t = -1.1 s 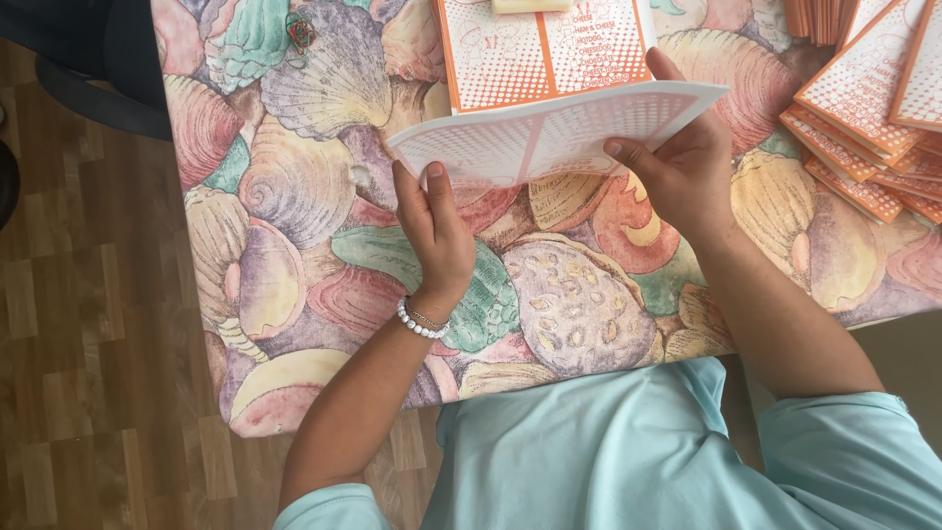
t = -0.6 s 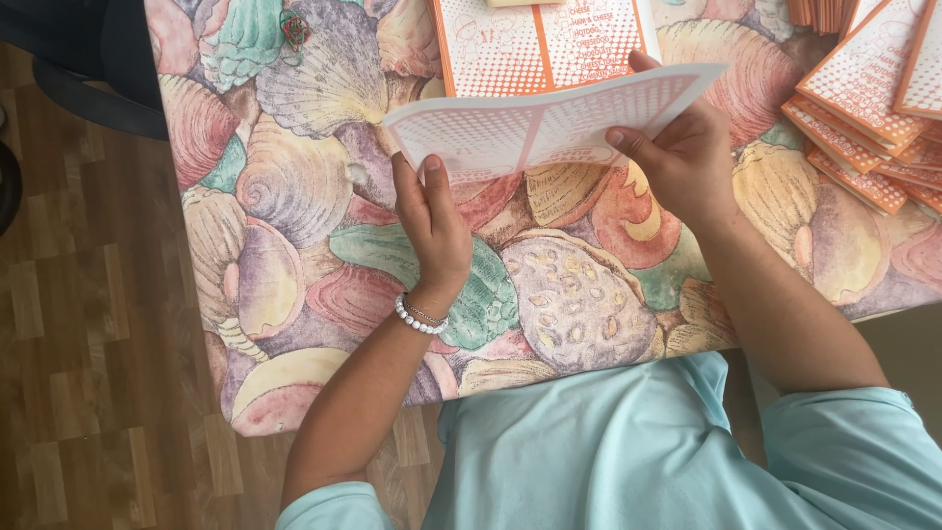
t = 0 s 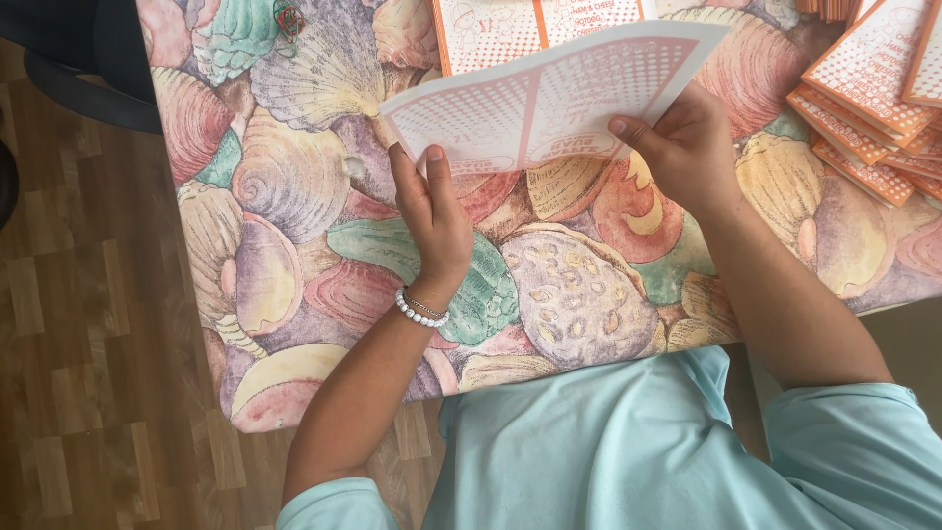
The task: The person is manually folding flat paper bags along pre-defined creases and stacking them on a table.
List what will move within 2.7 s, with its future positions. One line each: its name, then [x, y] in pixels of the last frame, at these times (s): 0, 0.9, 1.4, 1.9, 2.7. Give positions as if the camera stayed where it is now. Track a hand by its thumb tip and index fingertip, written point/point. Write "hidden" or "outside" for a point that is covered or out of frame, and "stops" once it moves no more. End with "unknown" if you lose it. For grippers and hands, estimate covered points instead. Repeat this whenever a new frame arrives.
white paper bag sheet with orange print: [534, 106] [536, 102] [515, 113] [538, 204] [573, 228]
left hand: [431, 152]/[439, 149] [429, 147]/[440, 161] [427, 149]/[436, 173] [460, 243]/[458, 271] [473, 169]/[482, 158]
right hand: [613, 120]/[617, 95] [607, 128]/[603, 104] [509, 81]/outside [542, 95]/[542, 115] [524, 156]/[522, 156]

